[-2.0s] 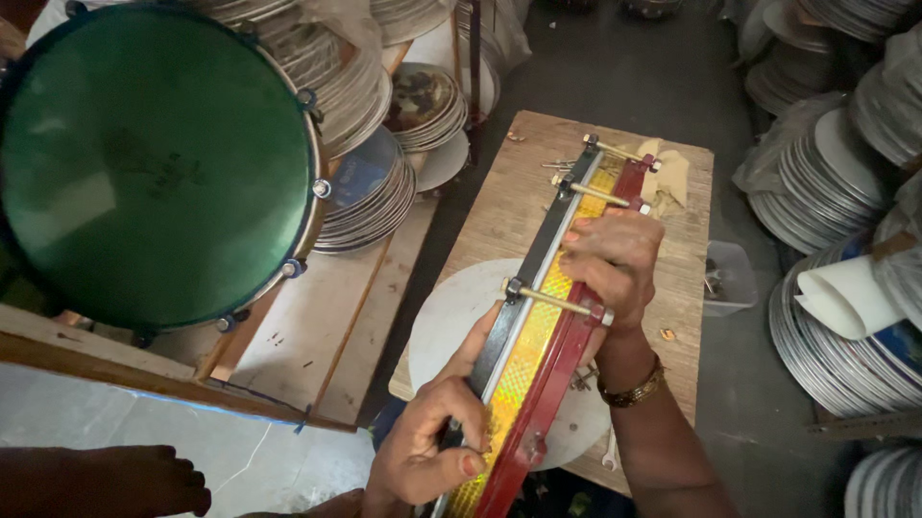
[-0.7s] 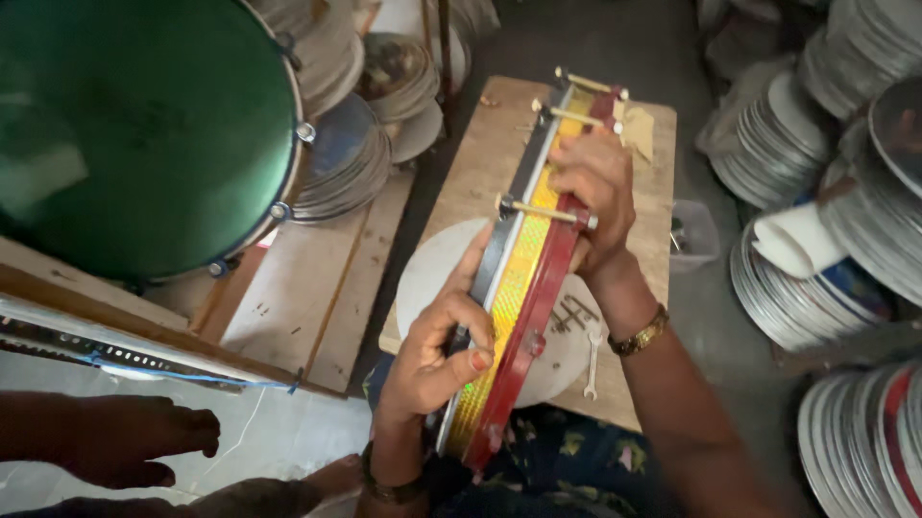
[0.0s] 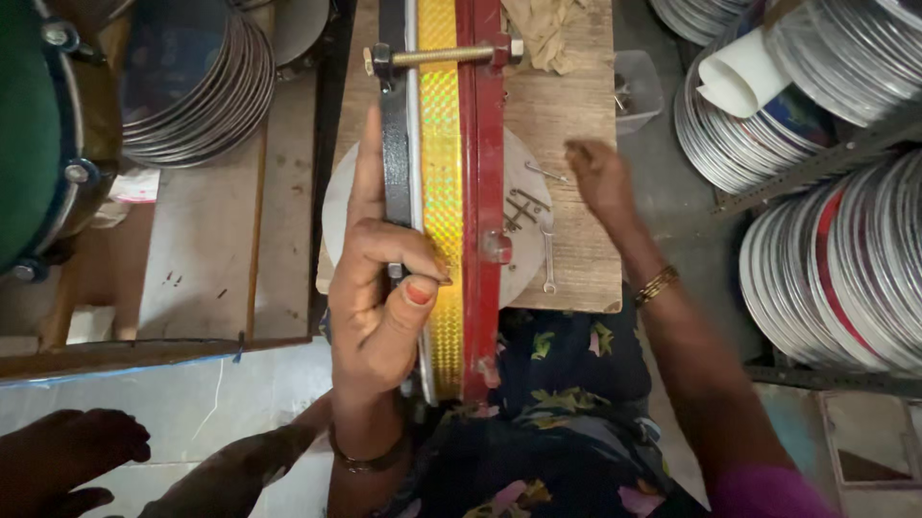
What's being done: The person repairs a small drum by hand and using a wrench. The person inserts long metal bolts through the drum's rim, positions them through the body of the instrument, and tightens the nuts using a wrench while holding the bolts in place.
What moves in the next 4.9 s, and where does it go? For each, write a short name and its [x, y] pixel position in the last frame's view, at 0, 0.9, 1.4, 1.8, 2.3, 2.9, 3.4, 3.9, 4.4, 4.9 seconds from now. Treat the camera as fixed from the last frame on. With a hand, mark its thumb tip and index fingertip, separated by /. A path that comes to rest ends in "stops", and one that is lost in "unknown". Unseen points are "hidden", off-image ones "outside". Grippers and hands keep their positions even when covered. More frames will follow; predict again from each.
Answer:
long brass bolt: hidden [573, 169] [613, 223] [485, 240] [348, 259] [348, 255] [434, 250] [444, 264] [448, 253] [439, 261]
left hand: [424, 277]/[438, 268] [431, 269]/[441, 241] [450, 278]/[391, 239] [497, 382]/[502, 358] [302, 278]/[279, 264] [306, 264]/[284, 245] [379, 267]/[359, 244] [390, 267]/[370, 240] [392, 271]/[375, 254] [381, 268]/[363, 247]
right hand: [569, 154]/[568, 141] [595, 148]/[598, 142] [613, 197]/[610, 148] [510, 342]/[513, 291] [489, 364]/[478, 328] [519, 316]/[522, 287] [498, 295]/[506, 210] [503, 298]/[509, 214] stops

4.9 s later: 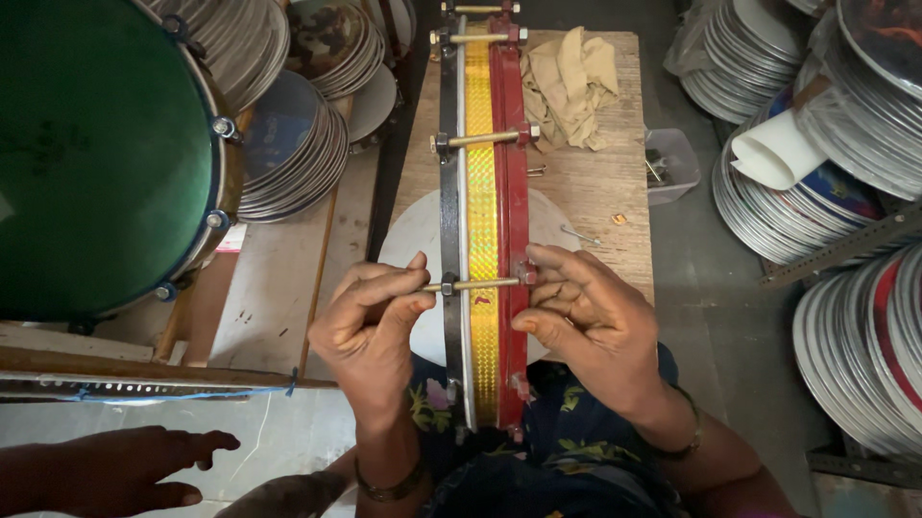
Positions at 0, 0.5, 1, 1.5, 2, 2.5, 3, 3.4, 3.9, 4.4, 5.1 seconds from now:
small red and black drum with gold band: [483, 219] [487, 219] [485, 225] [485, 228] [480, 230] [478, 209] [468, 166] [499, 164] [484, 202] [476, 205] [473, 200]
long brass bolt: [473, 285] [478, 287] [478, 286] [479, 286] [487, 298] [488, 265] [491, 259] [493, 255] [495, 250] stops
left hand: [426, 288]/[413, 270] [435, 287]/[422, 273] [448, 295]/[431, 283] [443, 293]/[427, 274] [476, 317]/[383, 263] [420, 317]/[356, 191] [557, 394]/[579, 205] [605, 362]/[622, 204] [339, 327]/[391, 143] [444, 281]/[432, 255] [448, 273]/[439, 249]
right hand: [527, 318]/[535, 250] [528, 323]/[539, 250] [532, 322]/[540, 255] [529, 322]/[538, 252] [525, 331]/[535, 263] [535, 304]/[543, 237] [550, 319]/[539, 271] [580, 334]/[563, 292] [552, 290]/[544, 245] [542, 281]/[533, 238] [542, 289]/[533, 244]

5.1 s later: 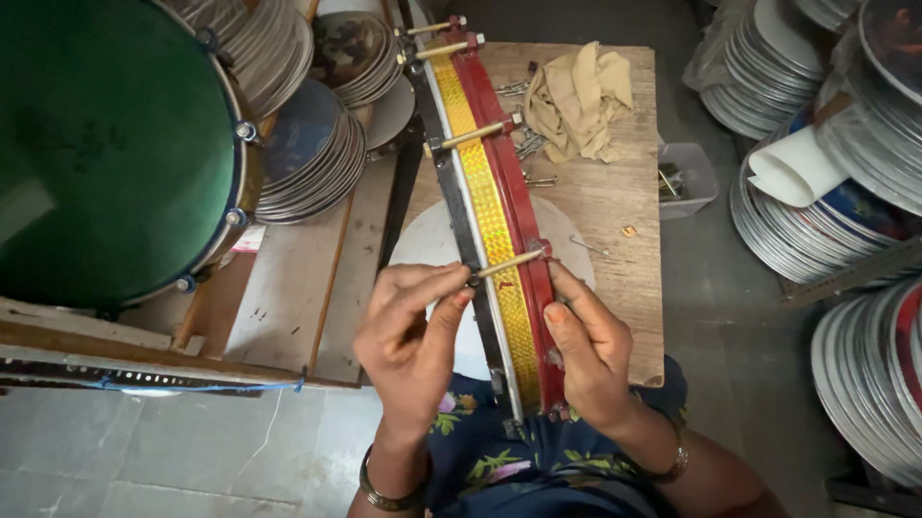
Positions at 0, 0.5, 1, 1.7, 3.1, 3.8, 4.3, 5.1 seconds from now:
small red and black drum with gold band: [491, 219] [491, 220] [494, 219] [493, 218] [496, 220] [474, 217] [448, 163] [369, 239]
long brass bolt: [506, 265] [505, 265] [509, 262] [503, 260] [500, 269] [482, 256] [448, 260] [389, 266]
left hand: [465, 289]/[457, 265] [461, 294]/[453, 272] [471, 297]/[444, 263] [476, 282]/[458, 263] [462, 283]/[453, 263] [491, 316]/[423, 238] [519, 315]/[435, 248] [448, 310]/[314, 260]
right hand: [555, 308]/[547, 263] [551, 310]/[546, 262] [556, 309]/[549, 260] [555, 304]/[548, 256] [546, 319]/[545, 269] [565, 273]/[570, 211] [483, 252]/[470, 224] [447, 255]/[438, 237]

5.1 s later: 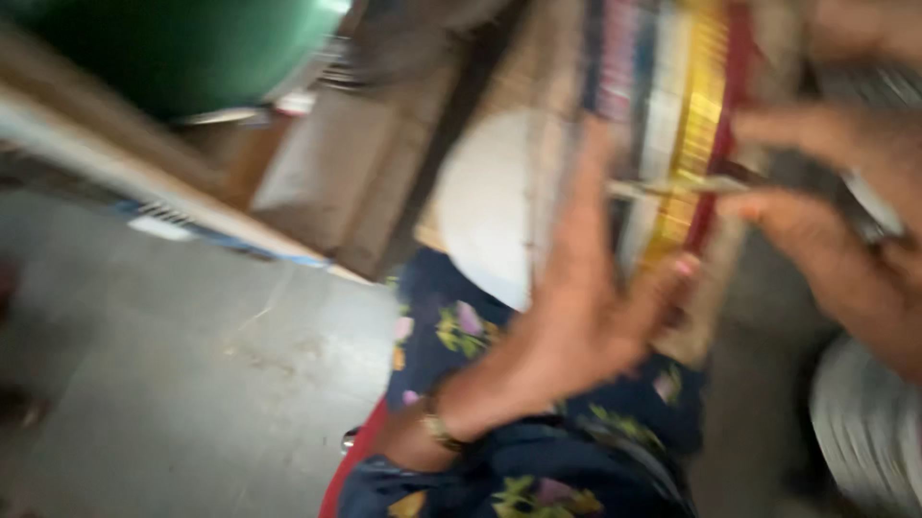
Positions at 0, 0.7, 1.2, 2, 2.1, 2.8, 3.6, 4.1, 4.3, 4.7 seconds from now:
small red and black drum with gold band: [670, 144] [778, 152] [824, 147] [812, 142] [777, 146] [781, 153] [801, 159] stops
long brass bolt: [670, 186] [741, 210] [784, 207] [760, 217] [732, 221] [737, 237] [753, 251] [741, 260] [747, 251] [754, 244]
small silver hex nut: hidden hidden hidden [783, 270] [814, 287] [792, 260] [801, 272] [816, 285] [813, 273] [806, 266]
left hand: [693, 267]/[597, 135] [718, 241]/[746, 140] [778, 347]/[833, 81] [789, 307]/[663, 105] [756, 302]/[675, 105] [772, 316]/[711, 128] [783, 324]/[713, 141] [775, 332]/[704, 147] [771, 325]/[713, 140] [779, 318]/[724, 130]
right hand: [700, 209]/[699, 183] [748, 324]/[754, 317] [706, 317]/[706, 302] [787, 284]/[788, 261] [818, 298]/[824, 270] [788, 266]/[808, 237] [815, 269]/[812, 264] [808, 281]/[823, 265] [815, 268]/[810, 262] [811, 275]/[805, 258]

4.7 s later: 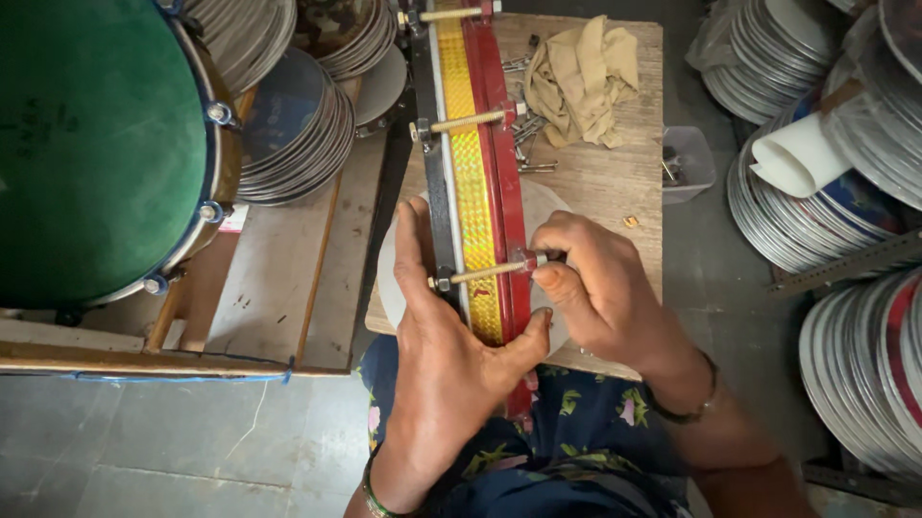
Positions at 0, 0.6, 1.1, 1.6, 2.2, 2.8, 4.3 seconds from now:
small red and black drum with gold band: [471, 194] [472, 205] [470, 200] [465, 198] [470, 213] [486, 217] [472, 219]
long brass bolt: [481, 273] [474, 262] [472, 260] [468, 260] [475, 262] [492, 245] [476, 249]
long brass bolt: [545, 262] [545, 262] [565, 256] [595, 248] [433, 408] [410, 388] [483, 374]
small silver hex nut: [540, 259] [536, 247] [535, 246] [529, 246] [535, 249] [552, 232] [537, 237]
left hand: [545, 313]/[392, 206] [551, 310]/[393, 194] [549, 306]/[394, 193] [534, 345]/[383, 234] [416, 432]/[408, 398] [386, 396]/[392, 378] [452, 384]/[430, 361]
right hand: [540, 269]/[542, 248] [552, 199]/[543, 206] [541, 261]/[540, 252] [601, 262]/[595, 250] [483, 403]/[504, 374] [505, 386]/[527, 345] [533, 373]/[531, 348]

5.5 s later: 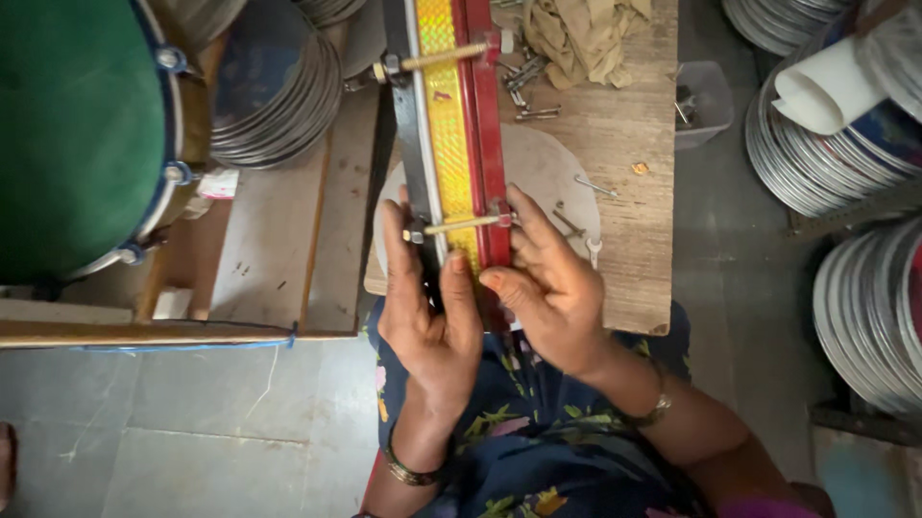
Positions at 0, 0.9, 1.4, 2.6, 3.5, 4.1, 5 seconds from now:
small red and black drum with gold band: [452, 144] [468, 133] [465, 127] [489, 138] [485, 144] [475, 143] [483, 146]
long brass bolt: [436, 59] [437, 22] [438, 1] [474, 40] [475, 57] [460, 56] [471, 69]
long brass bolt: [458, 226] [469, 182] [473, 189] [500, 213] [497, 229] [488, 226] [497, 234]
small silver hex nut: [506, 40] hidden hidden [545, 21] [546, 36] [531, 34] [540, 48]
small silver hex nut: hidden hidden [566, 181] [559, 197] [555, 214] [545, 210] [552, 221]
left hand: [449, 254]/[382, 204] [468, 236]/[387, 189] [472, 247]/[394, 192] [490, 265]/[424, 213] [490, 276]/[426, 226] [482, 277]/[416, 224] [486, 281]/[422, 229]
right hand: [492, 271]/[512, 189] [556, 247]/[561, 236] [573, 189]/[567, 172] [557, 201]/[562, 181] [565, 203]/[558, 219] [558, 209]/[549, 231] [555, 196]/[551, 222]

